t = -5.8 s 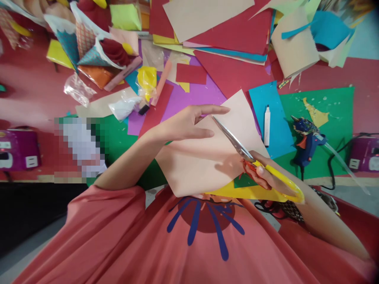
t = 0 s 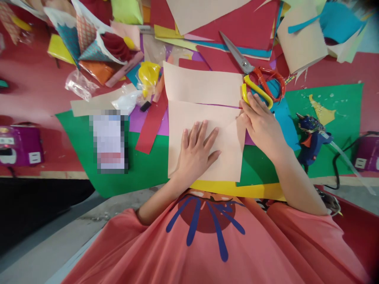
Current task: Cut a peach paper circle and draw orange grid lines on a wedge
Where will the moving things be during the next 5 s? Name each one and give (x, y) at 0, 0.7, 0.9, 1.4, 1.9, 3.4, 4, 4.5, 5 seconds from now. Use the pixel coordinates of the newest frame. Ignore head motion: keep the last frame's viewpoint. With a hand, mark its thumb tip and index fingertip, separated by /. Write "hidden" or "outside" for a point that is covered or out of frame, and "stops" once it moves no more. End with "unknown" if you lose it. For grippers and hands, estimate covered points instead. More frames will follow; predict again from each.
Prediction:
square peach paper sheet: (205, 142) (207, 139) (208, 139) (211, 142) (215, 145) (216, 137) (215, 132) (215, 136) (215, 135)
wide peach paper strip: (204, 86) (204, 86) (204, 86) (210, 86) (205, 71) stops
left hand: (218, 150)/(217, 129) (210, 145)/(209, 124) (200, 147)/(193, 125) (198, 119)/(186, 95) (210, 126)/(208, 99) (190, 138)/(184, 146) (213, 142)/(214, 124) (209, 145)/(211, 130) (208, 142)/(210, 124)
right hand: (242, 115)/(235, 100) (217, 133)/(214, 114) (221, 132)/(222, 109) unknown

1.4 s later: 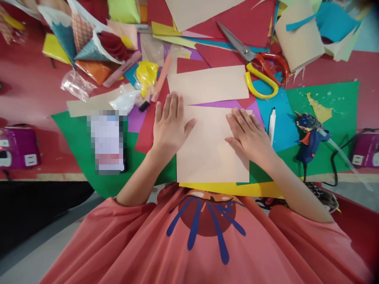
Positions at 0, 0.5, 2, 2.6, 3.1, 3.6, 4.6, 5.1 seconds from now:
square peach paper sheet: (211, 141) (214, 144) (215, 136) (214, 131) (214, 135) (214, 134) (214, 135) (212, 126)
wide peach paper strip: (208, 84) (203, 69) stops
left hand: (197, 118)/(184, 94) (209, 126)/(207, 98) (190, 138)/(183, 145) (213, 141)/(213, 123) (208, 145)/(211, 129) (207, 141)/(209, 124) (208, 139)/(210, 121) (198, 125)/(175, 89)

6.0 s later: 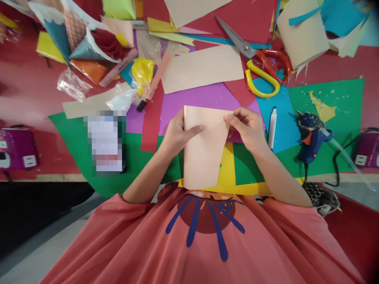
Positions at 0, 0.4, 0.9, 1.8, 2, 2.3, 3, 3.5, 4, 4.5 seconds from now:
square peach paper sheet: (205, 145) (205, 146) (205, 146) (219, 142) (219, 142) (219, 142) (222, 137) stops
left hand: (205, 125)/(198, 114) (207, 126)/(199, 114) (207, 125)/(199, 113) (216, 143)/(214, 121) (216, 144)/(214, 120) (211, 134)/(211, 114) (219, 132)/(215, 106) (220, 129)/(212, 107) (215, 166)/(209, 141) (203, 188)/(204, 168)
right hand: (224, 113)/(230, 124) (226, 113)/(229, 125) (226, 114)/(228, 125) (238, 108)/(243, 117) (238, 107)/(242, 116) (238, 108)/(241, 116) (244, 103)/(240, 94) (219, 110)/(204, 95) unknown

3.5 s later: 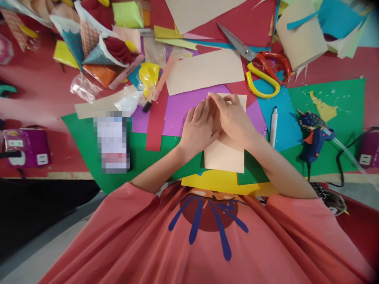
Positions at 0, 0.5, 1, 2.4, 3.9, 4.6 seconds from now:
square peach paper sheet: (225, 136) (225, 136) (224, 135) (231, 123) (216, 139) (219, 131)
left hand: (222, 129)/(213, 107) (217, 165)/(211, 140) (205, 186)/(207, 167) (210, 156)/(213, 132) (192, 140)/(205, 133) (182, 147)/(186, 146)

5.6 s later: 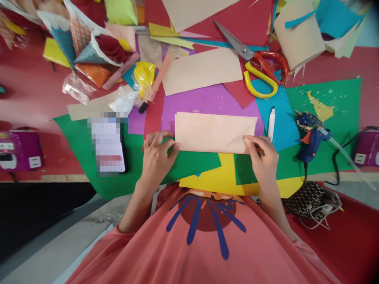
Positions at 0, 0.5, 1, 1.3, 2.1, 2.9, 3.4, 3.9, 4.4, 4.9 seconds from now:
left hand: (179, 142)/(176, 149) (178, 141)/(175, 148) (200, 141)/(214, 130) (216, 141)/(221, 127) (215, 140)/(220, 125) (216, 142)/(219, 126) (217, 142)/(220, 125) (216, 141)/(217, 122) (217, 141)/(217, 122) (221, 146)/(217, 121)
right hand: (249, 142)/(244, 139) (248, 140)/(242, 136) (249, 141)/(241, 135) (250, 141)/(241, 135) (249, 140)/(242, 135) (250, 140)/(242, 134) (250, 140)/(242, 134) (250, 140)/(242, 134) (242, 149)/(234, 144) (232, 162)/(223, 151)

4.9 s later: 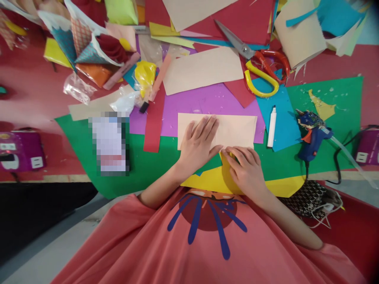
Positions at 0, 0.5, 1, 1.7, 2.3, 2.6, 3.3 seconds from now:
left hand: (222, 145)/(218, 121) (224, 149)/(219, 121) (192, 147)/(184, 122) (183, 152)/(178, 133) (182, 145)/(179, 142) (174, 145)/(181, 151) (210, 147)/(219, 132)
right hand: (233, 162)/(223, 151) (251, 167)/(245, 154) (251, 167)/(244, 153) (258, 153)/(257, 140) (258, 153)/(254, 156) (251, 151)/(242, 153) (266, 138)/(260, 131)

